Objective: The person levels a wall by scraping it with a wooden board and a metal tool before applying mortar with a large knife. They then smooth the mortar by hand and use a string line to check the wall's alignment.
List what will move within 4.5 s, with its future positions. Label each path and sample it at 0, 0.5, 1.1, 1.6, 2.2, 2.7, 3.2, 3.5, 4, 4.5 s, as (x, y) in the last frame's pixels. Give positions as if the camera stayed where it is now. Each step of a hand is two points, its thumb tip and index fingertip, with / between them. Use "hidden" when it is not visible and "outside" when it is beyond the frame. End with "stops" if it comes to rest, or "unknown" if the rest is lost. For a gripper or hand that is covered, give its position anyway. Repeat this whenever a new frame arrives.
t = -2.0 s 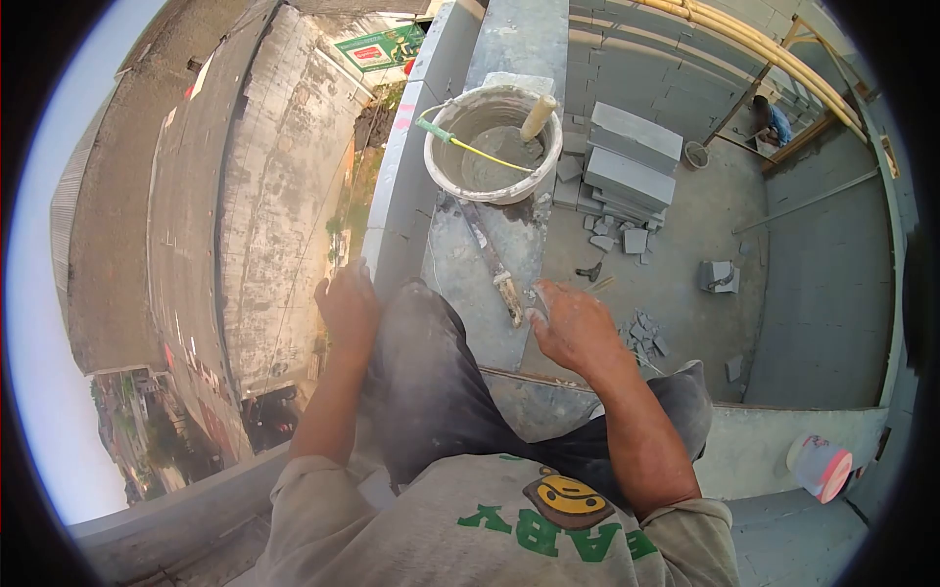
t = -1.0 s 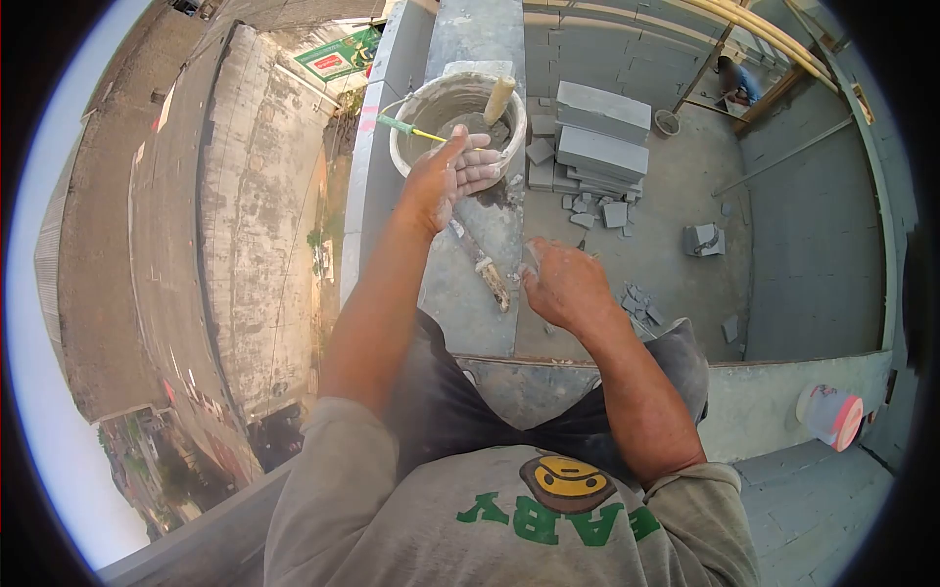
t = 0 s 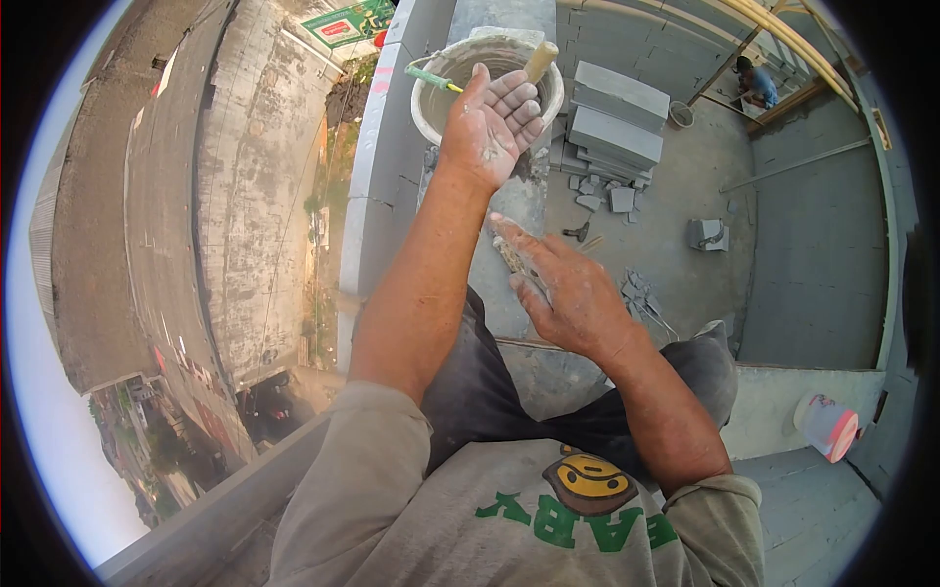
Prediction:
left hand: (477, 67)/(519, 79) (467, 70)/(512, 77) (537, 87)/(584, 105) (574, 102)/(596, 125) (570, 92)/(593, 114) (576, 108)/(599, 128) (595, 123)/(599, 138) (537, 217)/(524, 198) (520, 190)/(506, 169) (518, 186)/(497, 181)
right hand: (525, 286)/(506, 219) (507, 282)/(512, 264) (504, 246)/(508, 280) (513, 251)/(517, 272) (520, 231)/(503, 263) (511, 249)/(518, 280) (551, 250)/(560, 252) (596, 264)/(602, 247) (658, 304)/(665, 281) (658, 302)/(661, 283)

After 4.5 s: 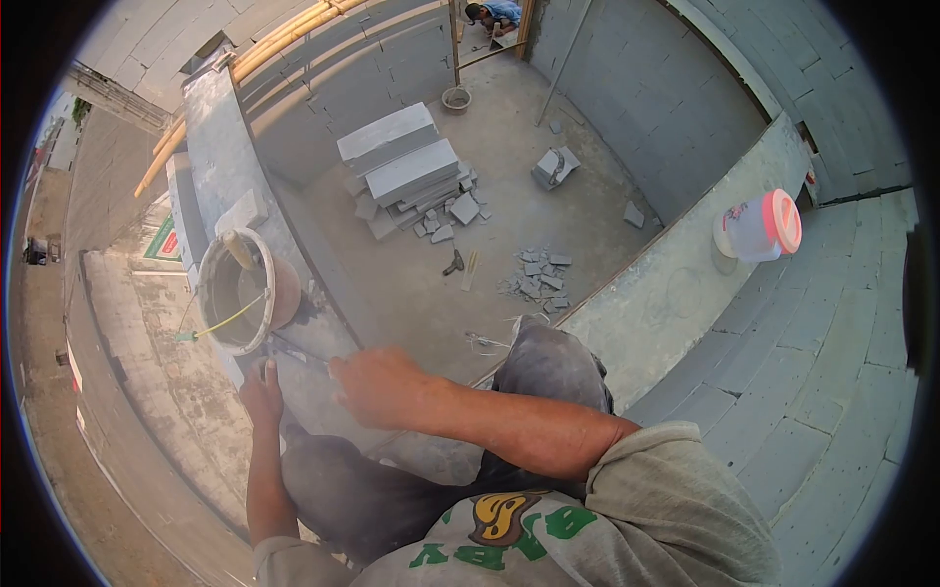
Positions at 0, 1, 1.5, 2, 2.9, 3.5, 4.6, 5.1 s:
thin white string line: (485, 343) (457, 363) (442, 373) (451, 354) hidden hidden (389, 389) (393, 374)
left hand: (270, 363)/(265, 364) (258, 374)/(255, 379) (241, 397)/(241, 391) (251, 345)/(256, 346) (230, 385)/(228, 378) (215, 418)/(233, 408) (223, 387)/(240, 380) (219, 390)/(224, 380)
right hand: (345, 398)/(349, 376) (311, 400)/(324, 375) (320, 405)/(327, 379) (321, 410)/(326, 384) (320, 422)/(325, 395) (316, 411)/(320, 384) (311, 418)/(317, 395) (307, 415)/(313, 393)

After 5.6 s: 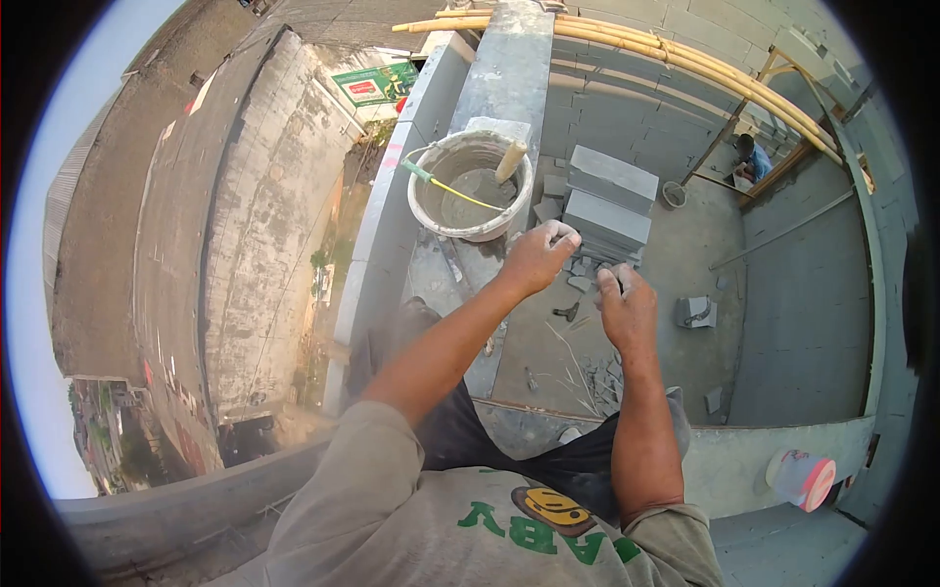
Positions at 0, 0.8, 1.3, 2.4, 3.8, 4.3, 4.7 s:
thin white string line: (576, 367) (608, 352) (619, 361) (619, 371) (626, 353) (579, 355) (562, 376)
left hand: (577, 240)/(567, 237) (539, 318)/(547, 310) (550, 330)/(563, 316) (546, 332)/(561, 312) (576, 448)/(592, 439) (549, 367)/(556, 344) (515, 423)/(518, 415)
right hand: (600, 276)/(603, 281) (542, 292)/(554, 286) (550, 297)/(561, 294) (551, 300)/(560, 300) (546, 294)/(557, 294) (608, 251)/(612, 251) (593, 253)/(597, 255)

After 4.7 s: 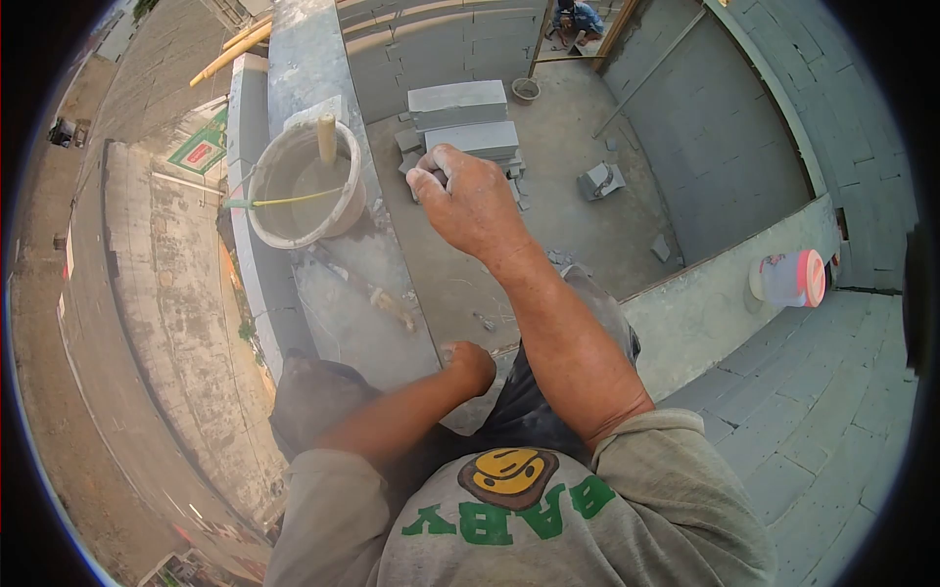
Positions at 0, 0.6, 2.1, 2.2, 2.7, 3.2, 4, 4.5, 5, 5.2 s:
thin white string line: (479, 316) (502, 353) (498, 356) (514, 349) (629, 293) (641, 286) (634, 294) (647, 295) (660, 290) (666, 298)
left hand: (471, 382)/(471, 372) (496, 418)/(502, 398) (456, 377)/(453, 369) (470, 391)/(470, 376) (503, 391)/(512, 380) (511, 405)/(532, 388) (479, 341)/(485, 319) (502, 311)/(496, 283) (549, 296)/(544, 272) (561, 298)/(555, 275)
right hand: (418, 175)/(429, 174) (411, 206)/(433, 203) (426, 186)/(444, 190) (419, 187)/(435, 189) (423, 165)/(428, 162) (489, 120)/(484, 125) (465, 142)/(462, 147) (460, 143)/(457, 149) (473, 141)/(468, 143) (488, 140)/(480, 142)

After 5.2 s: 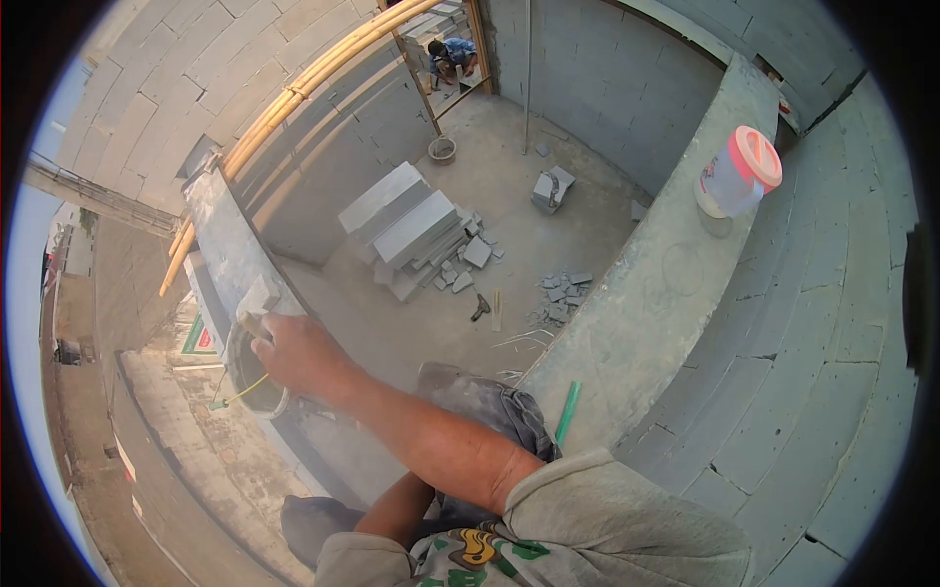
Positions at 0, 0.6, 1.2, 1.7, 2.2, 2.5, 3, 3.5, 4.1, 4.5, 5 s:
thin white string line: (524, 340) (516, 346) (372, 430) hidden hidden hidden hidden hidden (367, 413) (473, 368) (477, 372)
left hand: (471, 370)/(462, 351) (437, 397)/(440, 382) (323, 375)/(318, 368) (351, 410)/(348, 394) unknown
right hand: (259, 343)/(270, 335) (260, 328)/(273, 324) (263, 363)/(276, 356) (261, 414)/(273, 400) (272, 425)/(279, 410) (270, 426)/(277, 409) (271, 428)/(281, 413) (273, 426)/(282, 412) (357, 338)/(372, 327) (580, 485)/(589, 484) (575, 441)/(585, 444)

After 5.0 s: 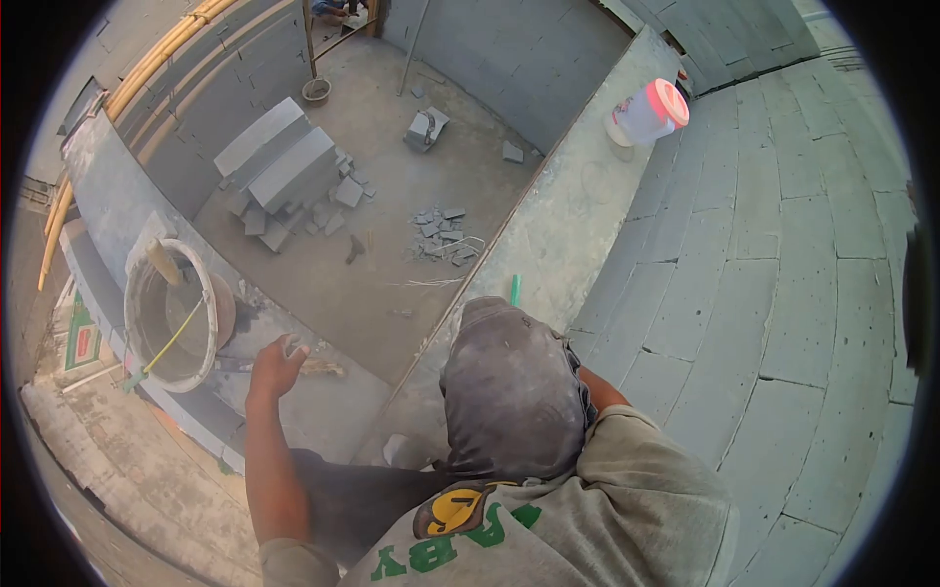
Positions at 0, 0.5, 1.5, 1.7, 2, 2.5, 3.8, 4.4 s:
hammer with green handle: (515, 291) (515, 291) (657, 367) (595, 336) (452, 265) (268, 414) (276, 448) (276, 448)
thin white string line: (448, 264) (432, 283) (403, 291) (376, 308) (360, 343) (246, 467) (261, 497) (279, 444)
left hand: (304, 351)/(292, 336) (304, 349)/(292, 338) (307, 334)/(296, 320) (317, 342)/(304, 328) (367, 393)/(355, 380) (335, 387)/(329, 373) (290, 461)/(279, 435) (306, 474)/(293, 472)
right hand: (526, 338)/(532, 341) (505, 318)/(517, 319) (619, 384)/(623, 376) (647, 337)/(653, 330) (546, 253)/(556, 243) (333, 397)/(338, 390) (370, 380)/(370, 366) (373, 395)/(373, 382)

